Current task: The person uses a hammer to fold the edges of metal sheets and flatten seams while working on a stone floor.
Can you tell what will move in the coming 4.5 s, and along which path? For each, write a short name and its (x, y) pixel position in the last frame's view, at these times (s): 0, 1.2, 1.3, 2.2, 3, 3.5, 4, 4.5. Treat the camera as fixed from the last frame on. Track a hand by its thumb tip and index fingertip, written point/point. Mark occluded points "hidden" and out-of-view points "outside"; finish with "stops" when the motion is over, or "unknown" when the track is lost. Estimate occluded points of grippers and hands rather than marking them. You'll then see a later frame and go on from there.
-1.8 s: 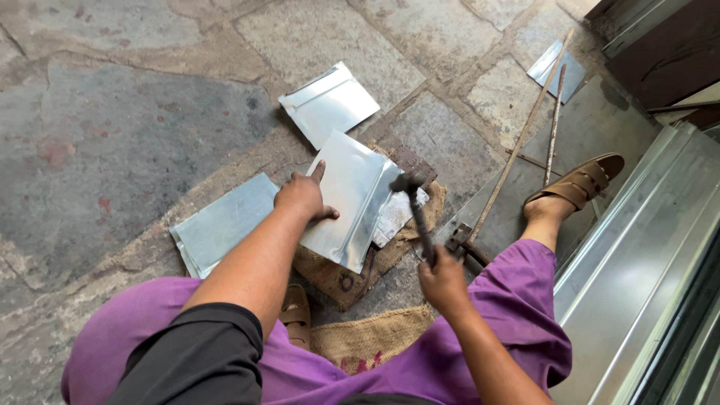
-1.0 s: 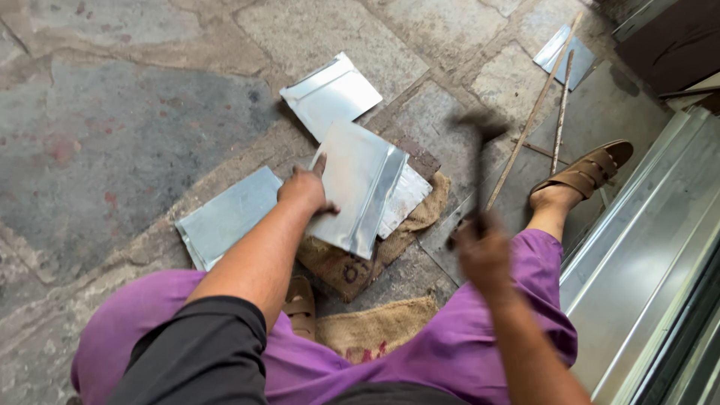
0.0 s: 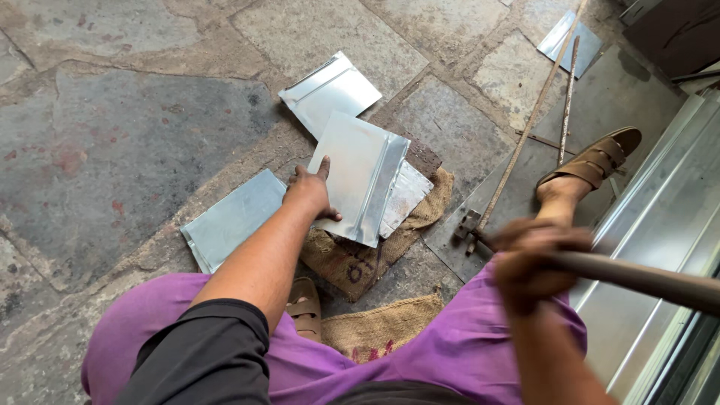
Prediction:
ball-peen hammer: (641, 278) (623, 176) (667, 261) (414, 239) (423, 232) (422, 238) (457, 245) (469, 235)
seamed galvanized metal sheet: (357, 179) (354, 174) (354, 174) (351, 176) (348, 169) (344, 170) (391, 127) (356, 187)
left hand: (341, 222)/(325, 156) (348, 210)/(318, 152) (348, 210)/(317, 153) (348, 208)/(316, 156) (344, 201)/(311, 151) (330, 179)/(299, 162) (347, 154)/(340, 165) (335, 186)/(291, 162)
right hand: (527, 230)/(531, 222) (539, 219)/(543, 217) (553, 240)/(562, 235) (433, 272)/(436, 267) (431, 286)/(434, 276) (432, 284)/(432, 273) (444, 264)/(447, 271) (453, 269)/(455, 266)

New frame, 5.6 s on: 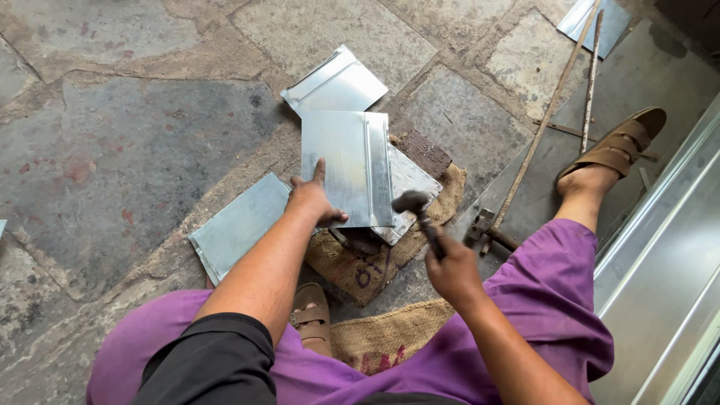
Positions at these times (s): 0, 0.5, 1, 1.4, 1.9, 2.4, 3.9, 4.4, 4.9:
ball-peen hammer: (425, 224) (441, 226) (482, 227) (469, 189) (438, 185) (423, 217) (521, 175) (488, 163) (440, 189)
left hand: (347, 220)/(317, 156) (349, 219)/(316, 156) (349, 219)/(315, 155) (350, 219)/(315, 157) (350, 220)/(320, 155) (350, 227)/(322, 161) (351, 227)/(324, 161) (351, 229)/(325, 163) (349, 236)/(325, 170)
right hand: (424, 244)/(429, 238) (435, 242)/(433, 221) (456, 241)/(463, 226) (462, 225)/(476, 199) (440, 211)/(444, 196) (424, 241)/(429, 222) (496, 222)/(511, 193) (480, 210)/(490, 187) (442, 218)/(442, 208)

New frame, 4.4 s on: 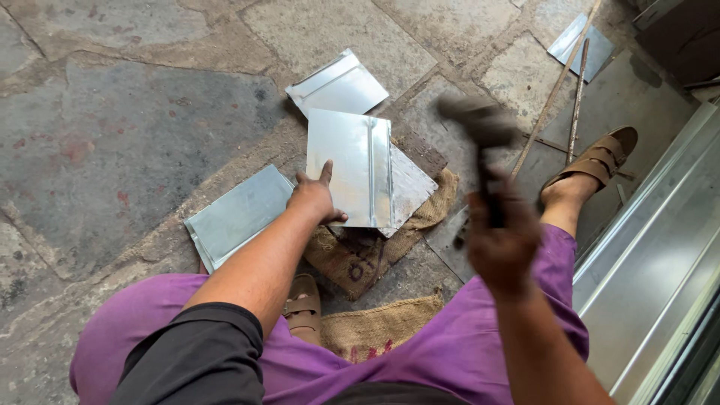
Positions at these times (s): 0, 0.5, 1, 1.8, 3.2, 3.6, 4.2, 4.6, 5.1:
ball-peen hammer: (484, 158) (435, 186) (407, 221) (455, 167) (514, 150) (408, 211) (480, 208) (544, 136) (451, 181)
seamed galvanized metal sheet: (350, 169) (348, 175) (349, 180) (345, 181) (350, 181) (349, 185) (349, 189) (349, 195) (349, 198)
left hand: (348, 222)/(326, 158) (345, 229)/(326, 164) (343, 235)/(326, 168) (340, 239)/(324, 172) (338, 209)/(292, 160) (334, 205)/(295, 172) (335, 204)/(293, 174) (333, 212)/(295, 172) (333, 213)/(298, 177)
right hand: (474, 201)/(484, 179) (436, 213)/(436, 205) (415, 230)/(416, 216) (449, 199)/(454, 190) (496, 204)/(505, 187) (422, 225)/(423, 218) (446, 226)/(449, 215) (510, 202)/(514, 172) (456, 216)/(453, 207)

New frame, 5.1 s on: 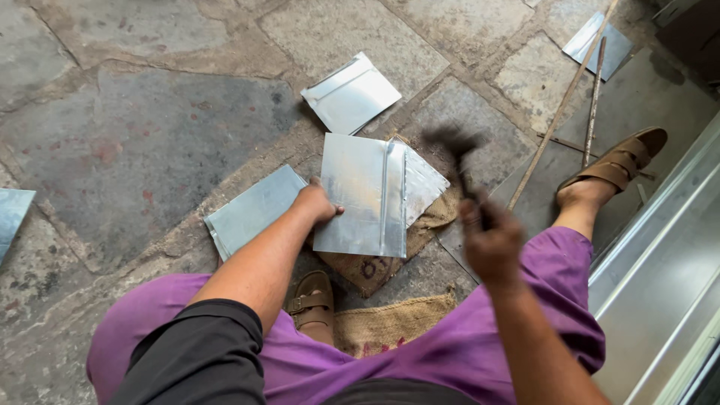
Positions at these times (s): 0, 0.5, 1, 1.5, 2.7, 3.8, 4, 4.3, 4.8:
ball-peen hammer: (462, 174) (423, 215) (514, 217) (586, 177) (559, 110) (428, 170) (521, 119) (419, 195) (506, 169)
seamed galvanized metal sheet: (362, 196) (362, 195) (360, 197) (360, 197) (355, 202) stops
left hand: (347, 210)/(313, 176) (345, 211)/(312, 177) (343, 213)/(309, 180) (343, 212)/(310, 179) (338, 218)/(305, 183) (337, 222)/(301, 182) stops
right hand: (467, 208)/(465, 200) (431, 231)/(437, 217) (479, 238)/(478, 227) (527, 220)/(526, 195) (530, 177)/(526, 151) (436, 198)/(439, 200) (499, 186)/(498, 167) (429, 214)/(431, 209) (475, 193)/(473, 164)

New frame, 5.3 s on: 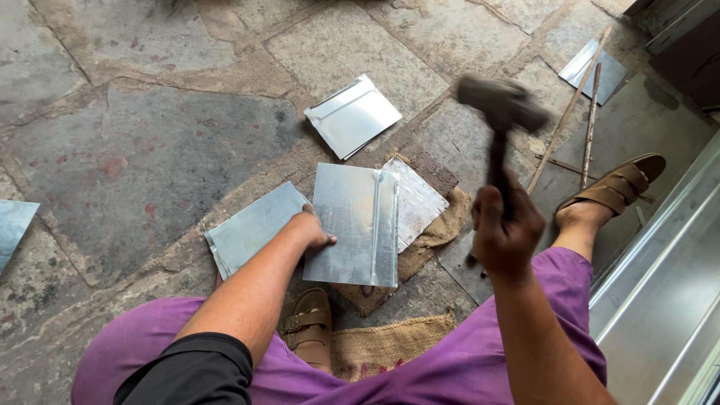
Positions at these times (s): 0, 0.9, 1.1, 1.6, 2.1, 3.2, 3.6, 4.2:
ball-peen hammer: (498, 141) (417, 201) (451, 140) (425, 178) (416, 192) (422, 199) (414, 205) (439, 223)
left hand: (335, 242)/(301, 204) (336, 243)/(301, 204) (335, 244)/(299, 205) (334, 243)/(301, 203) (335, 241)/(301, 195) (334, 242)/(299, 196) (335, 243)/(300, 198) (339, 240)/(308, 188)
right hand: (484, 200)/(481, 180) (425, 219)/(429, 210) (460, 188)/(460, 173) (432, 202)/(433, 193) (424, 210)/(429, 204) (426, 219)/(429, 216) (427, 222)/(428, 218) (441, 241)/(440, 238)

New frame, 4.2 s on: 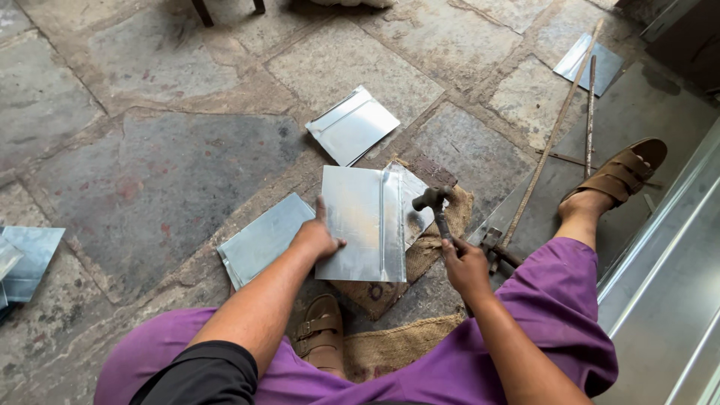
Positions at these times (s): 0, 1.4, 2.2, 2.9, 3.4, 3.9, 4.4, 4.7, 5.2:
ball-peen hammer: (441, 222) (412, 198) (428, 183) (444, 166) (413, 221) (579, 222) (509, 145) (431, 222) (574, 203)
seamed galvanized metal sheet: (361, 224) (371, 228) (373, 227) (372, 227) (372, 227) (374, 226) (376, 222) (376, 220) (380, 215)
left hand: (345, 245)/(313, 197) (349, 261)/(347, 209) (352, 264)/(347, 210) (354, 261)/(346, 206) (355, 262)/(346, 207) (357, 261)/(346, 204) (360, 256)/(346, 200) (362, 253)/(348, 198) (365, 246)/(343, 197)
right hand: (445, 239)/(444, 237) (429, 215)/(432, 206) (435, 216)/(437, 211) (451, 207)/(456, 198) (433, 244)/(433, 233) (492, 233)/(499, 225) (487, 214)/(497, 197) (443, 247)/(448, 230) (494, 233)/(513, 210)

